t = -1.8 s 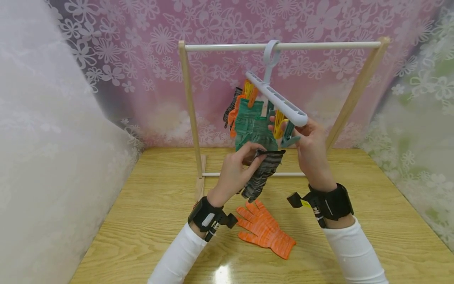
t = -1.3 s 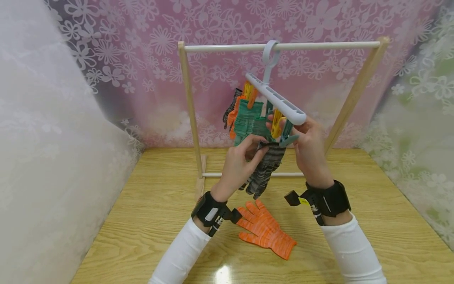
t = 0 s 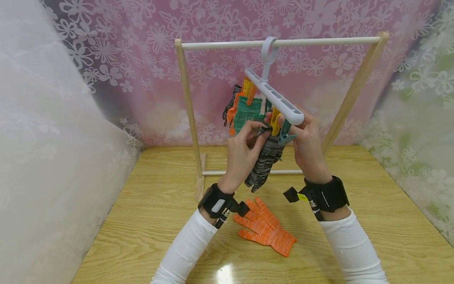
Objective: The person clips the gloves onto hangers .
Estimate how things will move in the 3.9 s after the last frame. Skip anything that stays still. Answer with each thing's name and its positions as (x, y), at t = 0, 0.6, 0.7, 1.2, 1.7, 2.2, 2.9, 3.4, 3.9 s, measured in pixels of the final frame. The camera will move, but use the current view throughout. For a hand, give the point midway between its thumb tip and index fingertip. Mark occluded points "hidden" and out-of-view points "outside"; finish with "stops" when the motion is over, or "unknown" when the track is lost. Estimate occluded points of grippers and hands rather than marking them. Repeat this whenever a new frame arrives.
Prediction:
black and grey striped glove: (265, 162) (267, 158) (268, 159) (268, 155) (270, 151) (268, 150) stops
left hand: (270, 131) (270, 132) (270, 133) (270, 137) (269, 145) (262, 163) (280, 209) (289, 243) (288, 247)
right hand: (280, 109) (278, 114) (279, 115) (294, 113) (302, 126) stops

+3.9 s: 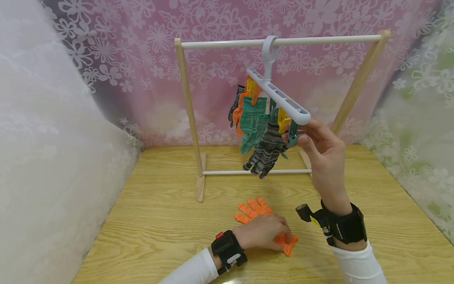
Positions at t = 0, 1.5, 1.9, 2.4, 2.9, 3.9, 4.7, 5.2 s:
orange knit glove: (267, 225) (277, 208) (267, 198) (266, 189) (266, 179) (267, 174) (270, 174) (275, 174)
left hand: (289, 247) (285, 205) (278, 186) (274, 174) (272, 161) (272, 152) (274, 148) (277, 151)
right hand: (301, 127) (287, 136) (283, 135) (282, 134) (281, 133) (280, 131) (282, 134) (282, 137)

